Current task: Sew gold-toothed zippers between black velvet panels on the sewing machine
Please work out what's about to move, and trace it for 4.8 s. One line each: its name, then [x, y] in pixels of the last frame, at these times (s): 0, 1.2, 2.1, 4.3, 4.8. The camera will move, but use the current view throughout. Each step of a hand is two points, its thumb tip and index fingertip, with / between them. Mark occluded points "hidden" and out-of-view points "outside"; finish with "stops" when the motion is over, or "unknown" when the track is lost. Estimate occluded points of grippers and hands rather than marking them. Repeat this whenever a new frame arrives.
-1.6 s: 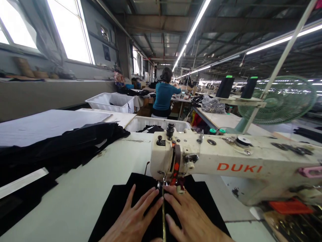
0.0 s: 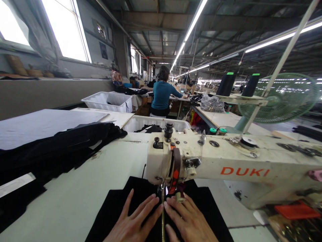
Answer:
black velvet panels joined by a gold zipper: [162, 214] outside outside hidden hidden
left hand: [146, 225]/[165, 207] outside outside unknown
right hand: [166, 220]/[163, 205] outside outside unknown

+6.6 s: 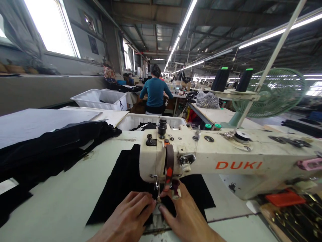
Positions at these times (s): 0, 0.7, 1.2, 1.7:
black velvet panels joined by a gold zipper: [143, 186] [139, 181] [140, 181] [141, 183]
left hand: [139, 215]/[161, 207] [148, 211]/[159, 205] [144, 211]/[161, 201] [145, 205]/[158, 199]
right hand: [166, 205]/[161, 191] [165, 184]/[160, 181] [162, 198]/[156, 197] [160, 193]/[160, 191]

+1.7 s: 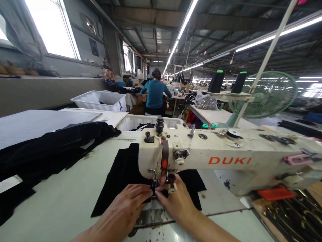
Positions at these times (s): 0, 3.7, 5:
right hand: [158, 190]/[158, 188] outside unknown

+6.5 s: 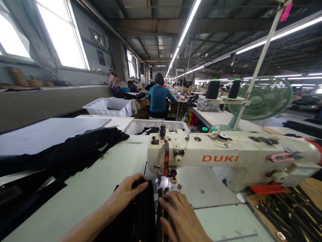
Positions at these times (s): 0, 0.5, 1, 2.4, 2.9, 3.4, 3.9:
gold-toothed black zipper: [162, 215] [164, 219] [163, 215] [162, 203] [164, 217] [167, 222] [165, 235]
black velvet panel with leather tab and white label: [135, 215] [129, 210] [130, 207] [132, 197] [133, 206] [127, 213] [123, 228]
left hand: [147, 183]/[149, 183] [155, 218]/[162, 196] [156, 216]/[162, 194] [151, 208]/[162, 187] [155, 219]/[162, 195] [126, 240]/[141, 211] outside
right hand: [164, 220]/[158, 203] [162, 218]/[159, 201] [161, 218]/[160, 201] [164, 195]/[158, 185] [174, 207]/[162, 195] outside outside

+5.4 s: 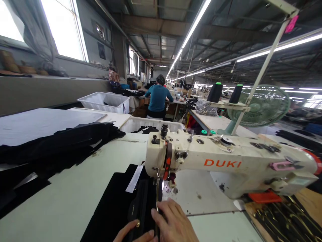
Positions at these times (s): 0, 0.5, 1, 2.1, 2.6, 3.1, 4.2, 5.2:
gold-toothed black zipper: [157, 214] [158, 209] [157, 214] [157, 221] [157, 205] [156, 203] [154, 193] [156, 206]
black velvet panel with leather tab and white label: [126, 205] [125, 195] [126, 196] [124, 197] [127, 182] [128, 176] [127, 168] [188, 201]
right hand: [154, 218]/[152, 211] [164, 203]/[155, 191] [166, 198]/[160, 188] [166, 191]/[161, 184] [166, 199]/[156, 187] [164, 204]/[153, 197] [167, 199]/[155, 185] [160, 226]/[162, 222]

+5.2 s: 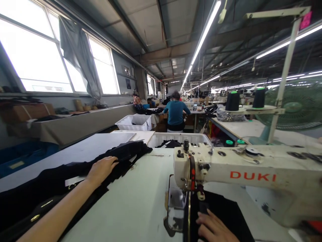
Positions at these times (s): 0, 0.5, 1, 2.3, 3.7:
black velvet panel with leather tab and white label: [221, 216] [220, 225] [224, 228] [220, 220] [218, 214]
plain black velvet panel: [108, 163] [122, 189] [160, 214] [159, 212] [159, 207]
left hand: [120, 161]/[119, 158] [141, 187]/[134, 197] outside/[188, 225] [180, 225]/[188, 209] [182, 220]/[188, 202]
right hand: [195, 239]/[197, 236] [200, 241]/[189, 224] outside/[190, 228] [190, 230]/[185, 219] [195, 217]/[185, 203]

